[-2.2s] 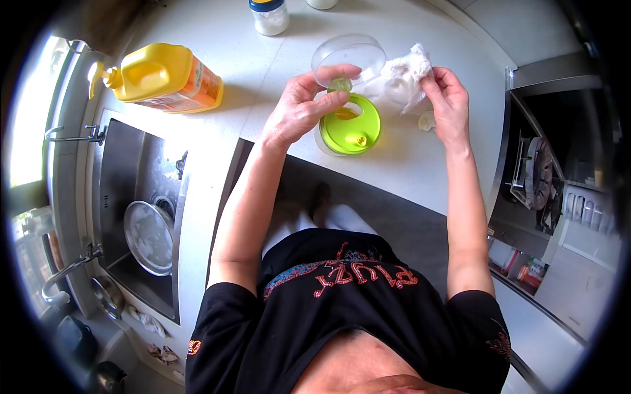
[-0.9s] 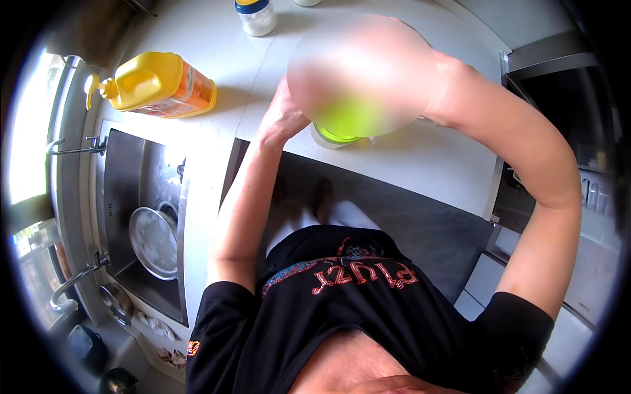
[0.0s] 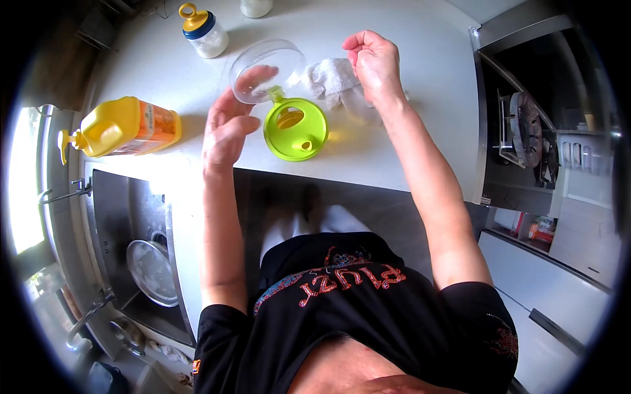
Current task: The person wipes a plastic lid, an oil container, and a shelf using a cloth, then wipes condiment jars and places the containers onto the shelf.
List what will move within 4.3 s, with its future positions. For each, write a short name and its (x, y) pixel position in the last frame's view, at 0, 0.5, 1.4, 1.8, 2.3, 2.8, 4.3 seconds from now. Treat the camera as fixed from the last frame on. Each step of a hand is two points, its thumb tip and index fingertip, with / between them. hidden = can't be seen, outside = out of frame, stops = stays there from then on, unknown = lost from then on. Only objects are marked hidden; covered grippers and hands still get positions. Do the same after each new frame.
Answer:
clear oil jug with green top and hinged lid: (296, 130) (291, 126) (280, 131) (284, 143) (286, 147) (283, 143) (281, 128)
white cloth: (330, 81) (300, 88) (229, 113) (241, 85) (253, 90) (258, 89) (246, 94)
left hand: (254, 121)/(264, 72) (308, 75)/(318, 60) (222, 112)/(217, 99) (261, 78)/(235, 83) (263, 102)/(262, 83) (263, 118)/(267, 113) (240, 77)/(248, 66)
right hand: (354, 52)/(344, 45) (321, 74)/(309, 61) (282, 81)/(274, 85) (287, 88)/(283, 84) (282, 93)/(279, 83) (288, 88)/(281, 84) (281, 76)/(274, 73)

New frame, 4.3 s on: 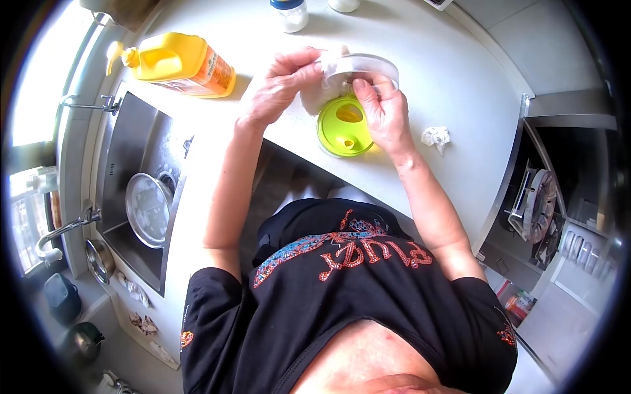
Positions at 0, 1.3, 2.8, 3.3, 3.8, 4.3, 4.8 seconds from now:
clear oil jug with green top and hinged lid: (345, 128) (344, 132) (358, 121) (370, 110) (377, 80) (389, 73) (392, 88)
white cloth: (321, 84) (314, 119) (308, 114) (318, 130) (340, 101) (352, 86) (341, 105)
off-white rag: hidden hidden (299, 101) (301, 121) stops
left hand: (323, 67)/(333, 59) (314, 144)/(314, 128) (321, 129)/(321, 114) (333, 147)/(327, 132) (348, 120)/(346, 105) (371, 111)/(376, 103) (331, 101)/(331, 86)
right hand: (359, 81)/(352, 75) (357, 91)/(352, 79) (391, 126)/(389, 132) (399, 123)/(405, 133) (418, 98)/(427, 104) (426, 93)/(431, 102) (435, 99)/(449, 118)

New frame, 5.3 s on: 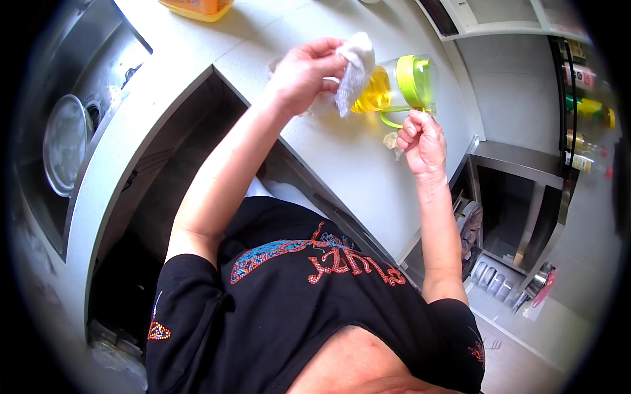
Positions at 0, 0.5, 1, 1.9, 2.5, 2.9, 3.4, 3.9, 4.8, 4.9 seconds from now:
clear oil jug with green top and hinged lid: (394, 87) (398, 98) (400, 86) (396, 51) (418, 46) (436, 27) (460, 5) (437, 32) (452, 42) (456, 49)
white cloth: (354, 69) (319, 62) (367, 70) (345, 38) (370, 38) (402, 22) (335, 10) (393, 23) (392, 69) (392, 64)
left hand: (346, 58)/(352, 49) (327, 52)/(339, 47) (381, 65)/(383, 57) (376, 13)/(380, 12) (422, 37)/(423, 20) (434, 35)/outside (371, 15)/outside (427, 9)/(442, 24) (414, 34)/(430, 62) (419, 34)/(430, 58)
right hand: (414, 111)/(418, 124) (425, 126)/(429, 140) (426, 110)/(428, 122) (437, 70)/(425, 71) (493, 55)/(478, 54) (522, 48)/(506, 39) (562, 46)/(541, 38) (527, 60)/(505, 41) (518, 67)/(496, 67) (519, 74)/(499, 69)

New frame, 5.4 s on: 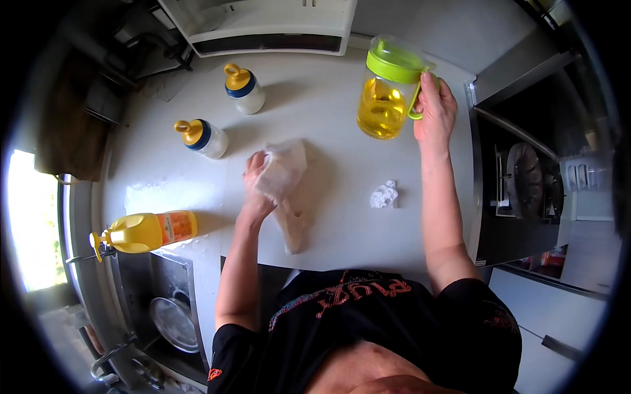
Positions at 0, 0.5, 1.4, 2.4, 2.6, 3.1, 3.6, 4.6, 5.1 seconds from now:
clear oil jug with green top and hinged lid: (390, 89) (419, 79) (414, 97) (417, 104) stops
white cloth: (281, 169) (298, 174) (327, 23) hidden hidden hidden hidden hidden hidden
off-white rag: (293, 227) (305, 216) hidden hidden hidden hidden hidden hidden hidden
left hand: (289, 178)/(285, 161) (294, 194)/(293, 189) (322, 22)/(323, 20) (264, 20)/(262, 21) (246, 15)/(241, 15) (267, 15)/(263, 12) (252, 12)/(243, 10) (273, 11)/(266, 7) (262, 8)/(255, 8)
right hand: (429, 75)/(423, 82) (443, 72)/(443, 87) (437, 104)/(432, 107) (433, 142)/(436, 134) stops

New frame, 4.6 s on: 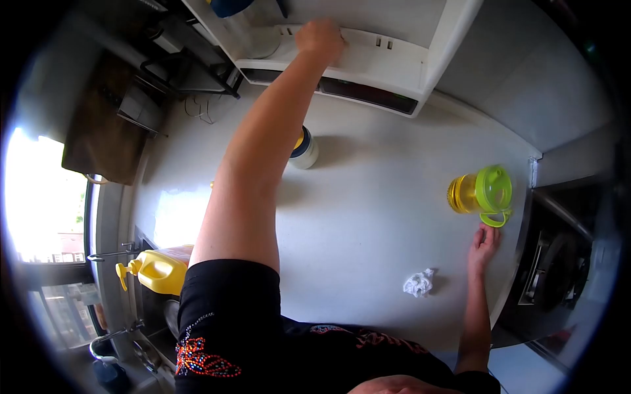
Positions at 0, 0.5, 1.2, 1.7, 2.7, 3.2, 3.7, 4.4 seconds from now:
left hand: (338, 44)/(331, 36) (326, 37)/(318, 36) (310, 45)/(307, 44) (414, 78)/(414, 73) (335, 62)/(339, 60) (395, 66)/(396, 64) (302, 55)/(301, 50) (398, 74)/(399, 74)

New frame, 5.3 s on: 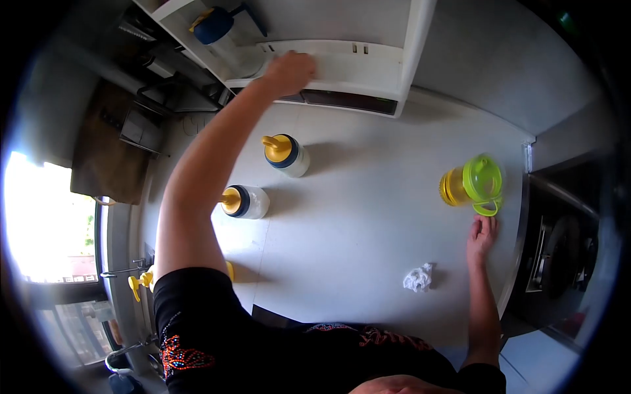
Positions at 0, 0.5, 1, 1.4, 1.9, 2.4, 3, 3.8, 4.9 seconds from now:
white cloth: hidden (303, 63) (304, 85) (370, 72) (391, 56) (375, 68) (363, 76) (366, 74) (368, 207)
left hand: (306, 75)/(309, 76) (286, 37)/(299, 29) (306, 74)/(300, 66) (389, 77)/(387, 71) (392, 50)/(391, 46) (386, 59)/(392, 56) (401, 67)/(406, 61) (403, 62)/(409, 56) (372, 202)/(371, 199)
right hand: (479, 223)/(479, 217) (479, 223)/(478, 219) (479, 223)/(479, 217) (479, 222)/(478, 217) (476, 222)/(476, 216) (478, 222)/(477, 214) (478, 221)/(478, 210) (478, 221)/(477, 218) (486, 204)/(483, 210)

